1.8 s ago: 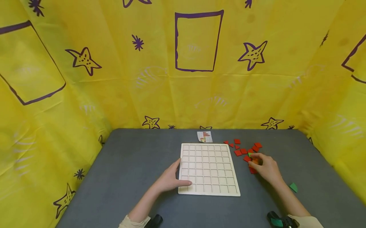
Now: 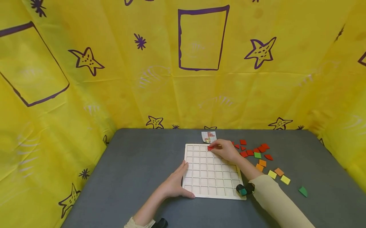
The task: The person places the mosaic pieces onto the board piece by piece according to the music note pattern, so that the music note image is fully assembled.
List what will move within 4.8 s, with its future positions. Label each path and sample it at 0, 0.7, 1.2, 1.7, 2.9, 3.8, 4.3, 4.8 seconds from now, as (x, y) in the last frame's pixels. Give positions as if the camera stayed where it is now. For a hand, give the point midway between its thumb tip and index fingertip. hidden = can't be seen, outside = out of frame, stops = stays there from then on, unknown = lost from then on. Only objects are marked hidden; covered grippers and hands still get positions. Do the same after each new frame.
red triangle tile: (243, 148) hidden hidden (244, 147) (219, 147) (215, 148) stops
right hand: (209, 150) (220, 146) (242, 147) (241, 149) (216, 149) (216, 149) (237, 149) (243, 155)

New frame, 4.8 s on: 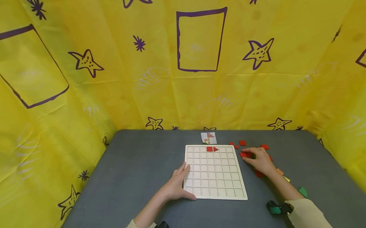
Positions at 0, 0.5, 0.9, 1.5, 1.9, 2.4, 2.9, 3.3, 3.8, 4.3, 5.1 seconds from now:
red square tile: (244, 155) (243, 155) (242, 154) (226, 152) (214, 155) (210, 155) stops
right hand: (242, 155) (242, 157) (241, 155) (225, 154) (213, 157) (209, 158) (208, 157) (210, 156) (238, 153) (250, 157) (245, 156)

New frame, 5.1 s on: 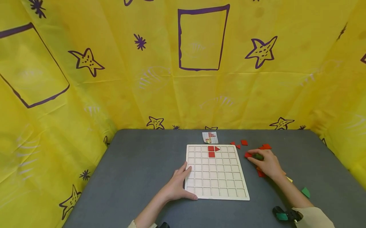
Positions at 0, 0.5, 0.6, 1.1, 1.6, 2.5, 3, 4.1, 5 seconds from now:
red square tile: (248, 155) (234, 154) (230, 154) (220, 154) stops
red triangle tile: (238, 147) (238, 147) (238, 147) (238, 147) (238, 147) (238, 147) (238, 147) (231, 151) (225, 154)
right hand: (247, 156) (232, 156) (229, 156) (219, 156) (217, 156) (234, 147) (238, 147) (230, 152) (222, 157)

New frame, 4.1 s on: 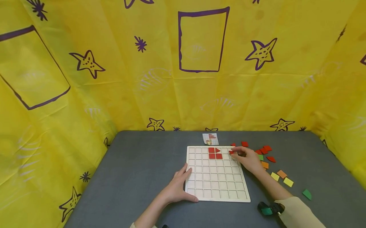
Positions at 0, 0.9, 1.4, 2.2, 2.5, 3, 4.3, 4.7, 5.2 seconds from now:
red triangle tile: (232, 152) (225, 156) stops
red square tile: (245, 144) (245, 144) (245, 144) (245, 144) (244, 144) (244, 144) (215, 162) stops
right hand: (231, 153) (223, 158) (224, 157) (247, 144) (246, 144) (244, 145) (215, 164) (213, 164) (217, 161)

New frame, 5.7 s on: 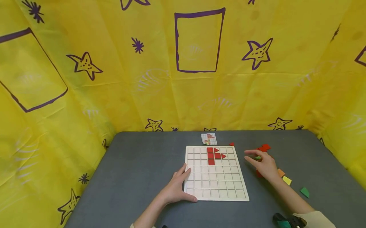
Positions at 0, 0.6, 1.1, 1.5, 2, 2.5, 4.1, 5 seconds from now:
red square tile: (262, 149) (262, 149) (262, 148) (255, 149) (232, 156) (221, 162) stops
right hand: (245, 156) (265, 151) (264, 151) (255, 151) (233, 158) (221, 165) (259, 146) (267, 147)

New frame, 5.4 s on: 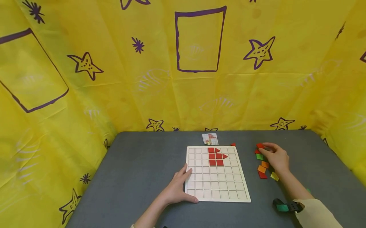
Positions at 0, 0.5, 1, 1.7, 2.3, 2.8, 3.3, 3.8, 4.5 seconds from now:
red square tile: (260, 146) (242, 152) (228, 162) stops
red triangle tile: (233, 144) (233, 144) (233, 144) (233, 144) (233, 144) (234, 145) (239, 147) (240, 147) (235, 160)
right hand: (262, 147) (242, 154) (229, 164) (230, 159) (235, 144) (235, 145) (239, 147) (239, 148) (234, 162)

